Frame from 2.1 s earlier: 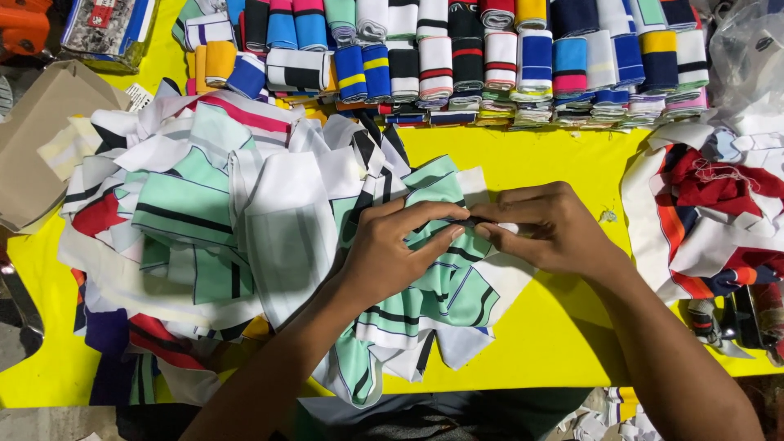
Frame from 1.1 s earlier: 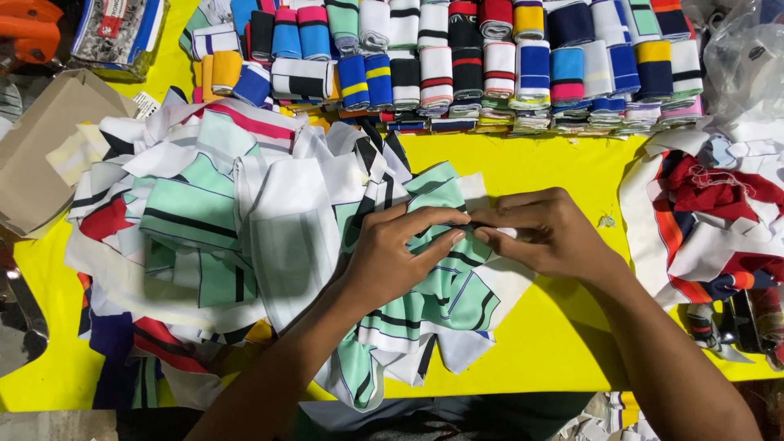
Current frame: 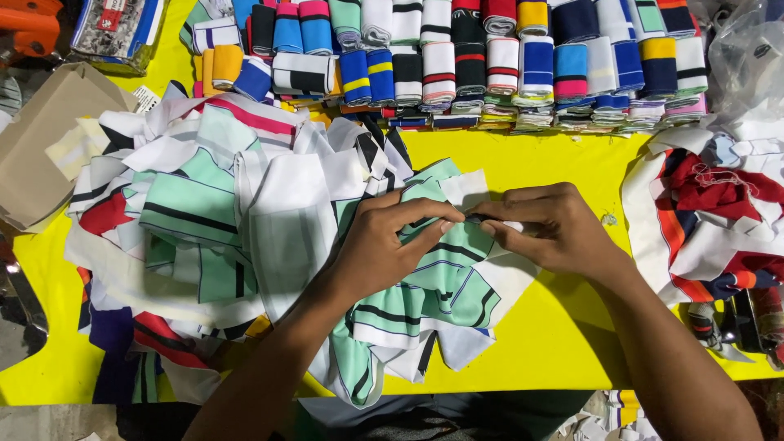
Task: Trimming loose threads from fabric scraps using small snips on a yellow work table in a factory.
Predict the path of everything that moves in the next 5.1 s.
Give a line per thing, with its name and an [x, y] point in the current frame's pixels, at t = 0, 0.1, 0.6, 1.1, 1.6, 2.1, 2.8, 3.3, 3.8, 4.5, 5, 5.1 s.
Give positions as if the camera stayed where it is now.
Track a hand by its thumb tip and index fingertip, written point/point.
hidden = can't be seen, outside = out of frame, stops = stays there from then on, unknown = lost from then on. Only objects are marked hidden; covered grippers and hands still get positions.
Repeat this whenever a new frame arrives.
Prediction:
left hand: [441, 220]/[459, 221] [448, 222]/[462, 219] [453, 224]/[464, 215] [455, 227]/[466, 218] [454, 227]/[463, 217] [454, 227]/[464, 216] [454, 232]/[467, 218] stops
right hand: [486, 228]/[464, 208] [487, 226]/[463, 207] [486, 229]/[462, 209] [483, 233]/[462, 213] [482, 233]/[459, 212] [485, 230]/[461, 211] [485, 235]/[464, 215] [485, 234]/[463, 215] [485, 233]/[463, 214] [483, 233]/[462, 215] [480, 240]/[461, 224] [481, 238]/[461, 222]

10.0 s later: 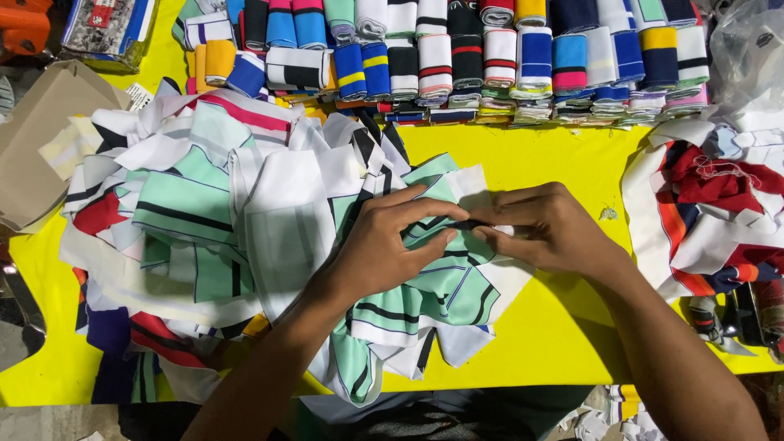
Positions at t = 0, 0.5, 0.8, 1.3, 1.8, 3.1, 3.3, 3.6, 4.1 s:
left hand: [451, 231]/[465, 218] [449, 230]/[466, 212] [446, 223]/[463, 204] [439, 213]/[457, 197] [440, 213]/[460, 216] [452, 224]/[463, 215] stops

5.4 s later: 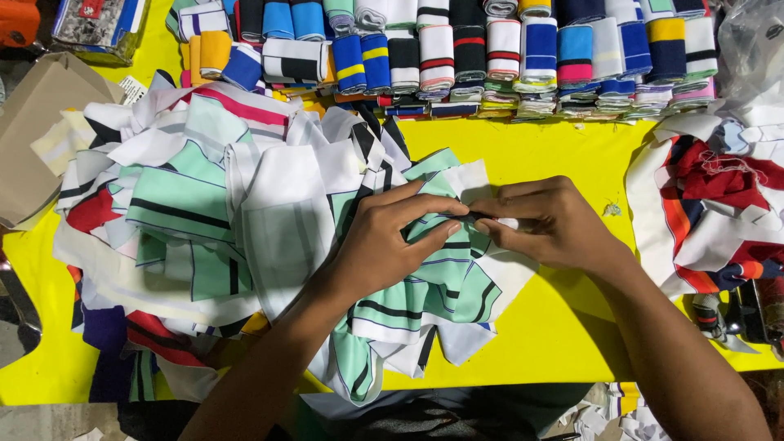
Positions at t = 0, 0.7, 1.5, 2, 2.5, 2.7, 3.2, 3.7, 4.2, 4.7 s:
small thread snips: [494, 218] [492, 220] [500, 216] [516, 215] [559, 190] [541, 199] [524, 192] [521, 196] [529, 183] [547, 171]
left hand: [454, 221]/[465, 212] [455, 221]/[468, 211] [445, 216]/[467, 201] [454, 237]/[472, 182] [395, 205]/[391, 213] [449, 257]/[428, 221] [423, 224]/[462, 223] [422, 226]/[458, 242] [442, 231]/[455, 234] [445, 243]/[449, 219]
right hand: [483, 224]/[460, 205] [482, 228]/[458, 207] [493, 229]/[468, 203] [485, 229]/[465, 175] [531, 212]/[516, 200] [505, 221]/[544, 229] [503, 203]/[503, 214] [495, 210]/[495, 219] [507, 195]/[504, 203] [517, 187]/[515, 180]

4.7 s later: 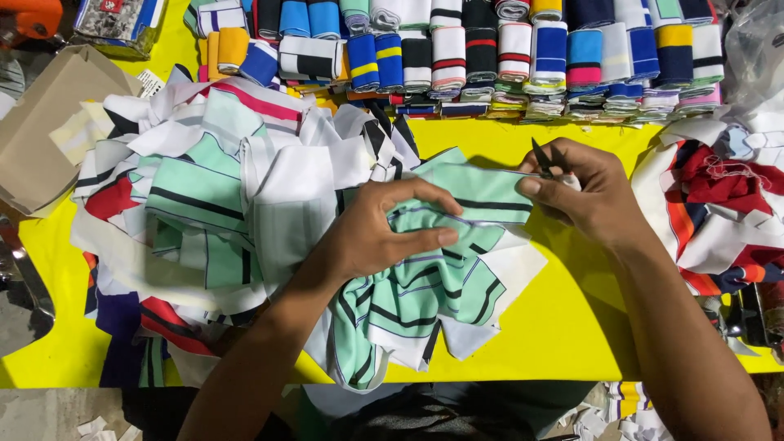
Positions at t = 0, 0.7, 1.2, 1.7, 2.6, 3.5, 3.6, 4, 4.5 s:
small thread snips: [555, 169] [527, 197] [511, 201] [500, 209] stops
left hand: [453, 236]/[458, 213] [448, 216]/[458, 208] [449, 211]/[456, 203] [456, 212]/[462, 201] [455, 206]/[467, 192] [458, 212]/[471, 200] [458, 212]/[471, 200] [457, 211]/[470, 199] [462, 217]/[470, 201]
right hand: [524, 185]/[522, 177] [512, 210]/[496, 188] [507, 215]/[492, 189] [493, 212]/[467, 194] [496, 216]/[475, 205] [486, 214]/[466, 198] stops

